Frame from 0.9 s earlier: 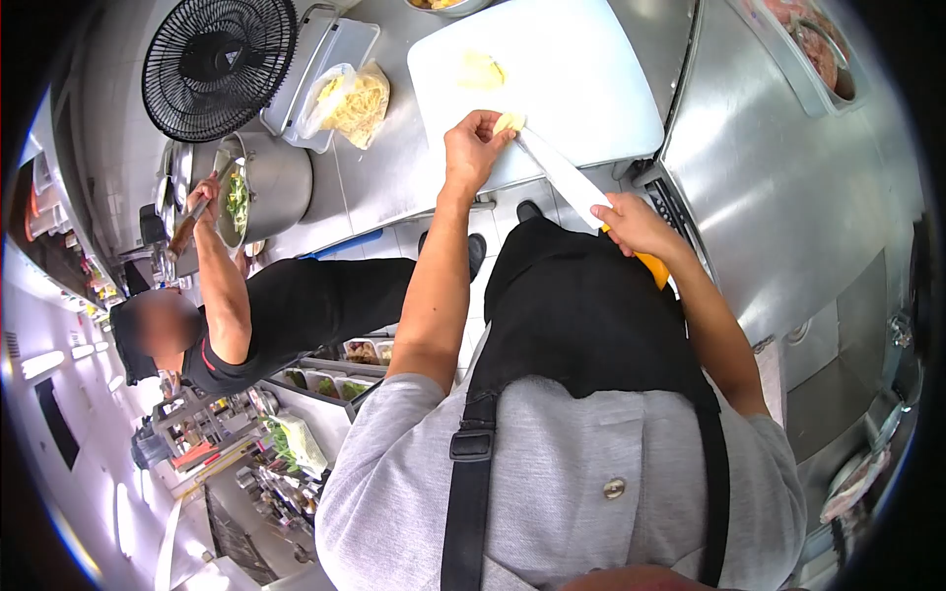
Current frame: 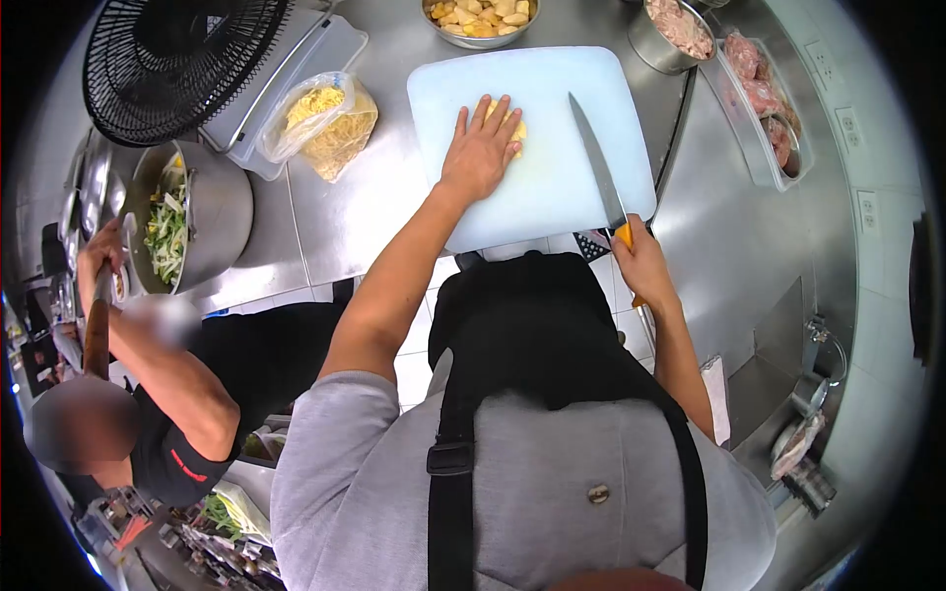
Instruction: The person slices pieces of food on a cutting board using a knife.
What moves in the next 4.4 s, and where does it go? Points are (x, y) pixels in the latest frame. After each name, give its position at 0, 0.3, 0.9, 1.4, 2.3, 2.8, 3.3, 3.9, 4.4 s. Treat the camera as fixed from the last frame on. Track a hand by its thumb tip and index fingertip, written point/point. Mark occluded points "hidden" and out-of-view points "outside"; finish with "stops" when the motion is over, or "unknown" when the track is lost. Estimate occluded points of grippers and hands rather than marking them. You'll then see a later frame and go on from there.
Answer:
knife with orange handle: (608, 189) (574, 151) (534, 118) (538, 112) (538, 122) (529, 121) (519, 116) (523, 115) (515, 116)
left hand: (518, 143)/(517, 111) (504, 134)/(489, 99) (519, 165)/(493, 119) (515, 135)/(491, 104) (485, 123)/(494, 119) stops
right hand: (613, 235)/(620, 221) (595, 198)/(598, 174) (567, 154)/(561, 134) (569, 150)/(571, 136) (555, 147)/(564, 138) (551, 145)/(561, 135) (545, 145)/(554, 134) stops

